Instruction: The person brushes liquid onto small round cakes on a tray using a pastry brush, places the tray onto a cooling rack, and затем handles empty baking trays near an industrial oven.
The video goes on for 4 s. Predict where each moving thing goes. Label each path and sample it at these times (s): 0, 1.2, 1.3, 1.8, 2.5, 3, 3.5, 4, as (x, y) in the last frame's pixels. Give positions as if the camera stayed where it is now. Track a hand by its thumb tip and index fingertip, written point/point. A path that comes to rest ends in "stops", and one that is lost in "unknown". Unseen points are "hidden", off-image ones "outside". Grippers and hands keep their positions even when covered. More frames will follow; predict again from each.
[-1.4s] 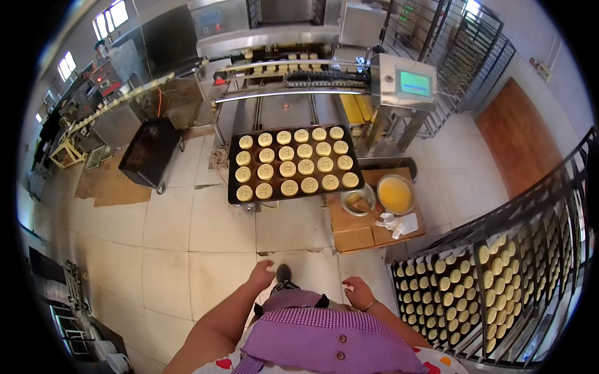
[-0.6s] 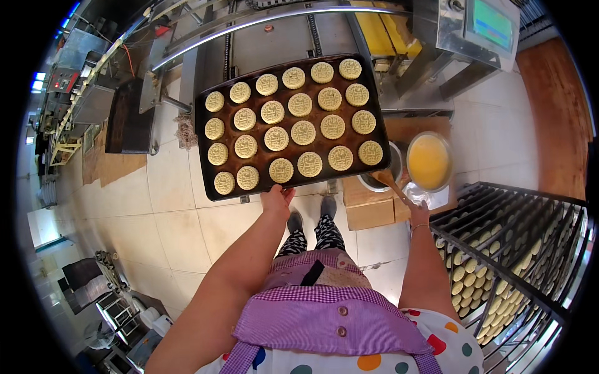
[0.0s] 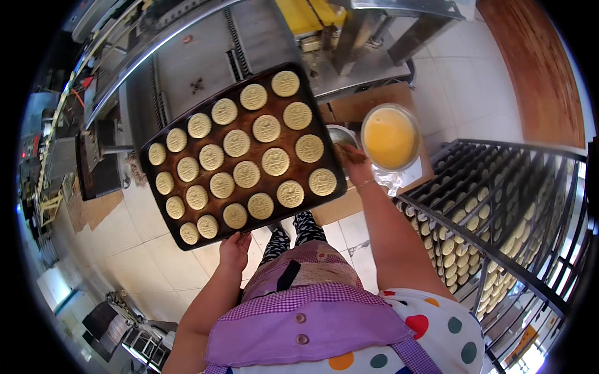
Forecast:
wooden pastry brush: (350, 154) (398, 158) (396, 161) (230, 126) (189, 137) (228, 128) (261, 126) (326, 106)
left hand: (239, 233)/(238, 228) (241, 234)/(242, 229) (243, 235)/(244, 232) (231, 253)/(234, 256) (212, 262)/(212, 259) (206, 265)/(205, 261) (210, 264)/(210, 260) (221, 263)/(219, 259)
right hand: (345, 158)/(345, 147) (391, 161)/(404, 147) (386, 168)/(396, 151) (220, 134)/(227, 113) (185, 143)/(191, 128) (227, 137)/(242, 138) (273, 123)/(287, 116) (321, 116)/(330, 113)

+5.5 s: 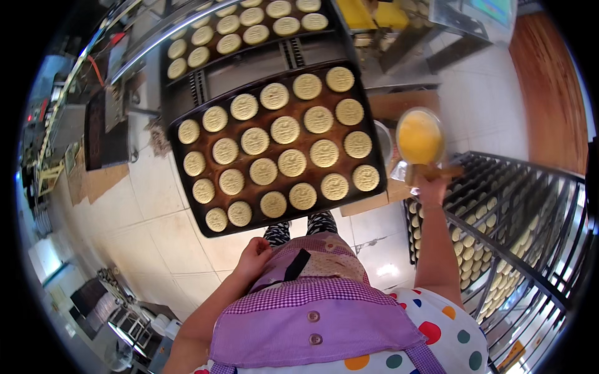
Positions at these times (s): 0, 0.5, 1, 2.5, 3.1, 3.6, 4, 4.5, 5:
wooden pastry brush: (433, 174) (295, 172) (243, 181) (407, 175) (201, 203) (182, 126) (235, 104) (317, 101) (361, 131)
left hand: (270, 251)/(268, 245) (245, 261)/(242, 255) (231, 265)/(229, 260) (231, 266)/(227, 259) (226, 272)/(224, 267) (229, 271)/(226, 266) (231, 259)/(226, 253) (241, 249)/(234, 241) (263, 245)/(256, 236)
right hand: (421, 172)/(429, 160) (283, 179)/(291, 161) (238, 187)/(244, 171) (391, 178)/(402, 168) (204, 221)/(206, 211) (188, 140)/(194, 134) (233, 129)/(240, 125) (316, 117)/(318, 113) (361, 130)/(357, 124)

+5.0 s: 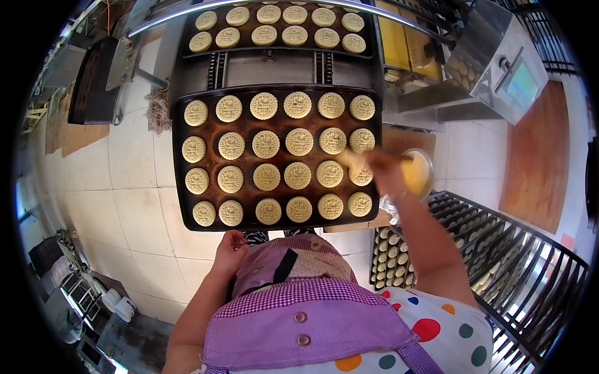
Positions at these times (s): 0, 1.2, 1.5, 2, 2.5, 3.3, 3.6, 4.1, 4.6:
wooden pastry brush: (369, 162) (323, 218) (368, 213) (414, 212) (304, 107) (293, 104) (293, 141) (339, 155) (415, 213)
left hand: (247, 248)/(241, 238) (187, 236)/(183, 224) (179, 215)/(170, 203) (178, 186)/(178, 184) (182, 195)/(181, 187) (189, 199)/(190, 189) (190, 198)/(190, 189) (187, 198)/(187, 189) (181, 194)/(182, 187)
right hand: (369, 161)/(366, 153) (312, 212)/(318, 204) (352, 209)/(360, 206) (402, 204)/(414, 196) (289, 109)/(300, 95) (276, 105)/(287, 105) (288, 142)/(301, 130) (320, 154)/(335, 147) (409, 202)/(416, 197)

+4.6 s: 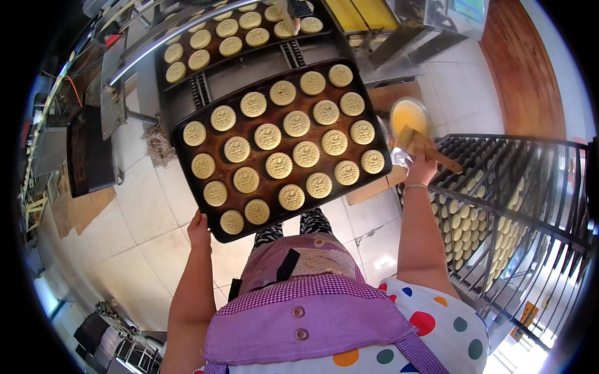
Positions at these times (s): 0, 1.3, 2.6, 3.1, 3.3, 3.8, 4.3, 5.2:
black baking tray of round cakes: (283, 145) (364, 239) (489, 225) hidden hidden hidden hidden hidden
black baking tray of round cakes: (239, 28) (239, 28) (239, 28) (239, 28) (239, 28) (267, 98) (284, 135) (281, 138)
wooden pastry brush: (427, 151) (381, 155) (381, 155) (381, 155) (381, 155) (384, 149) (391, 141) (439, 134)
left hand: (204, 215)/(202, 208) (265, 249)/(272, 231) (401, 230)/(395, 214) (289, 204)/(280, 190) (272, 173)/(262, 163) (253, 165)/(254, 163) (266, 218)/(267, 213) (266, 219)/(267, 216)
right hand: (418, 146)/(423, 140) (411, 272)/(395, 270) (460, 246)/(456, 239) (392, 206)/(390, 201) (393, 185)/(396, 180) (395, 166)/(395, 164) (379, 149)/(381, 140) (427, 138)/(428, 136)

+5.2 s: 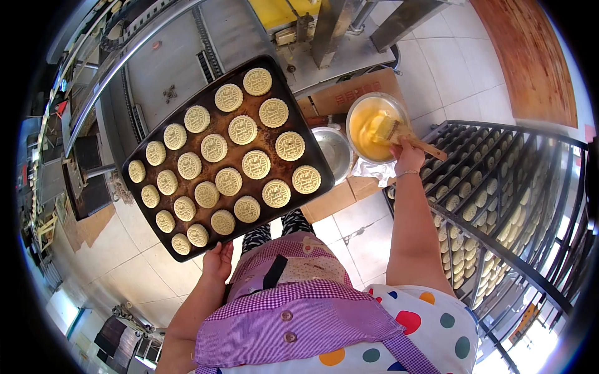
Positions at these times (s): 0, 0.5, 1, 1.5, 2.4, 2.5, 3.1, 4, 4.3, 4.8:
wooden pastry brush: (408, 138) (378, 168) (174, 132) (148, 149) (218, 137) (225, 134) (289, 100) (400, 143) (394, 144) (325, 192)
left hand: (219, 241)/(221, 237) (229, 246)/(234, 247) (210, 272)/(212, 270) (203, 277)/(204, 274) (203, 276)/(202, 271) (203, 276)/(202, 271) (211, 272)/(209, 267) (239, 271)/(234, 263) (237, 270)/(232, 263) (226, 279)/(222, 272)
right hand: (401, 138)/(404, 135) (384, 167)/(396, 150) (185, 135)/(192, 114) (163, 152)/(165, 131) (247, 135)/(259, 128) (255, 131)/(267, 122) (303, 106)/(315, 96) (390, 141)/(397, 144) (384, 140)/(395, 133) (332, 177)/(350, 152)

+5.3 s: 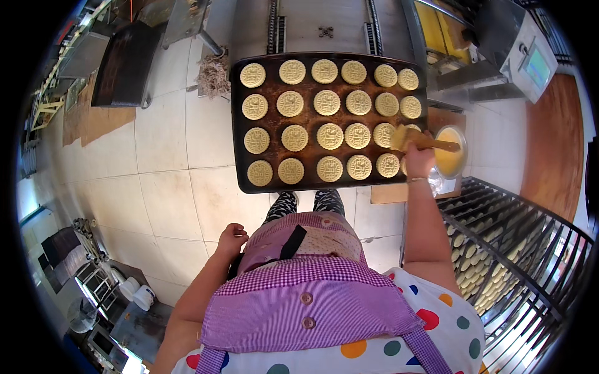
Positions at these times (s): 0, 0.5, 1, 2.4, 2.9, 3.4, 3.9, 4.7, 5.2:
wooden pastry brush: (424, 142) (360, 128) (296, 178) (405, 167) (371, 172) (348, 158) (312, 155) (249, 147) (246, 58)
left hand: (248, 237)/(243, 229) (241, 232)/(236, 223) (237, 228)/(232, 219) (286, 232)/(280, 223) (286, 244)/(279, 238) (285, 241)/(277, 235) (278, 241)/(271, 236) (260, 245)/(255, 241) (256, 251)/(250, 246)
right hand: (407, 139)/(418, 129) (347, 135)/(357, 128) (291, 178)/(300, 163) (402, 167)/(398, 155) (368, 169)/(358, 159) (345, 157)/(336, 151) (316, 151)/(314, 148) (252, 173)/(251, 167) (248, 78)/(249, 71)

